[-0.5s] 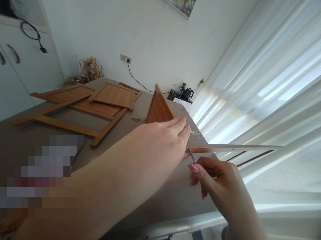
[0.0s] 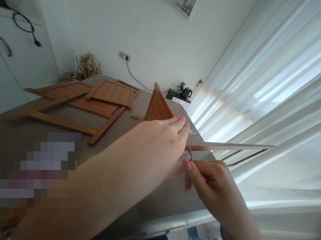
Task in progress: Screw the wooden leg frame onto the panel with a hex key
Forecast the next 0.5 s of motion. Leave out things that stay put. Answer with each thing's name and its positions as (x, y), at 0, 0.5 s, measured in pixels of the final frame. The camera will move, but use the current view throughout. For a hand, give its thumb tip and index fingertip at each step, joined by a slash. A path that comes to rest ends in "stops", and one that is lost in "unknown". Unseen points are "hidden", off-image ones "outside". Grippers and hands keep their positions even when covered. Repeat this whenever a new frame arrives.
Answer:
left hand: (180, 145)/(186, 130) (191, 149)/(187, 127)

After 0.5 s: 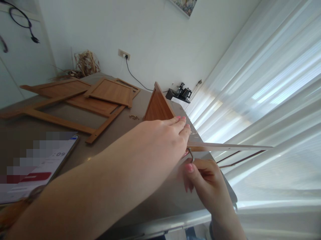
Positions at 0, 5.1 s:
metal hex key: (193, 159) (186, 162)
wooden leg frame: (209, 147) (225, 149)
right hand: (184, 163)/(188, 188) (191, 149)/(183, 132)

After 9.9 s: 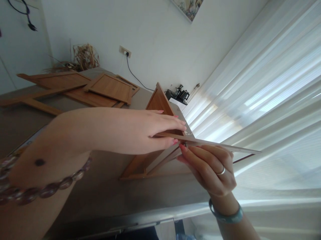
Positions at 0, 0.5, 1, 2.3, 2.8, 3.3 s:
metal hex key: (178, 151) (175, 153) (182, 148) (187, 146) (184, 156) (182, 155)
right hand: (183, 155)/(184, 151) (197, 154)/(188, 155) (202, 148)/(198, 159) (189, 151)/(194, 152) (183, 153)/(170, 163) (179, 158)/(177, 165)

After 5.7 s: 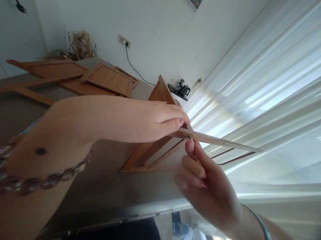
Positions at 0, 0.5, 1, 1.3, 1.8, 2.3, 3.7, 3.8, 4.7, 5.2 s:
metal hex key: (191, 139) (187, 150) (185, 149) (187, 149) (185, 145) (187, 142) (192, 145) (191, 144) (195, 141) (198, 139)
wooden leg frame: hidden (211, 140) (212, 140) (209, 138) (217, 141) (226, 141) (208, 139) stops
wooden shelf panel: hidden (166, 96) (166, 96) (165, 96) (169, 96) (171, 91) (162, 93) (162, 92) (156, 93) (157, 94)
right hand: (195, 142)/(187, 147) (193, 144)/(182, 157) (187, 149)/(186, 159) (190, 148)/(191, 149) (187, 143)/(185, 149) (187, 143)/(186, 152) (192, 147)/(187, 155) (192, 148)/(187, 154) (189, 150)/(195, 168) (197, 144)/(198, 162)

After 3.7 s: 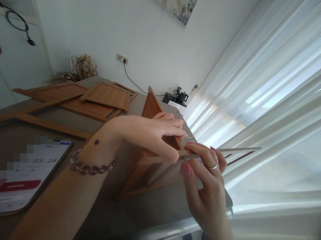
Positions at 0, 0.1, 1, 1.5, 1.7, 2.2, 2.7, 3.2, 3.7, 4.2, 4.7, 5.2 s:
metal hex key: (187, 161) (187, 160) (188, 159) (190, 157) (200, 156) (202, 156) (202, 162) (197, 170) (200, 172) (205, 175) (185, 162) (192, 160)
wooden shelf panel: (152, 109) (151, 109) (146, 111) (146, 111) (146, 111) (145, 110) (146, 111) (149, 110) (156, 112) (157, 112) (155, 111) (155, 110)
left hand: (175, 159)/(171, 149) (177, 159)/(171, 149) (175, 158)/(169, 147) (181, 157)/(168, 146) (182, 156)/(170, 149) (182, 158)/(168, 147) (183, 159)/(171, 148) (183, 160)/(171, 151) (184, 163)/(170, 150) (179, 161)/(170, 150) (181, 159)/(170, 150) (178, 160)/(169, 151)
right hand: (187, 163)/(182, 173) (187, 165)/(183, 172) (184, 168)/(192, 188) (189, 162)/(191, 186) (192, 172)/(208, 183) (191, 167)/(201, 185) (189, 168)/(202, 202) (204, 180)/(193, 176) (226, 196)/(214, 199) (206, 179)/(204, 175) (189, 171)/(184, 174) (189, 169)/(185, 173)

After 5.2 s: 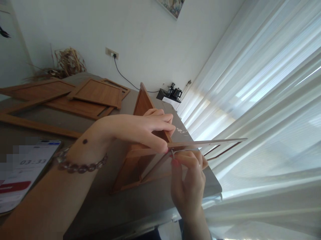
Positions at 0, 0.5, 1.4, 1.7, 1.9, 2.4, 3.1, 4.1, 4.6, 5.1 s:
metal hex key: (181, 151) (178, 153) (167, 161) (164, 162) (165, 162) (164, 157) (185, 145) (172, 162) (173, 160) (164, 161)
wooden shelf panel: (143, 106) (143, 107) (143, 105) (141, 103) (140, 103) (140, 105) (140, 106) stops
left hand: (167, 152)/(160, 144) (170, 152)/(160, 142) (169, 151)/(161, 143) (171, 151)/(160, 142) (169, 151)/(159, 142) (171, 152)/(161, 144) (174, 152)/(161, 142) (174, 152)/(160, 144) (177, 152)/(162, 145) (174, 150)/(160, 144)
right hand: (178, 160)/(174, 163) (178, 158)/(174, 161) (176, 154)/(159, 159) (177, 157)/(165, 152) (175, 157)/(163, 153) (172, 157)/(173, 161) (178, 155)/(182, 175) (178, 158)/(161, 169) (171, 161)/(168, 168) (177, 155)/(157, 158)

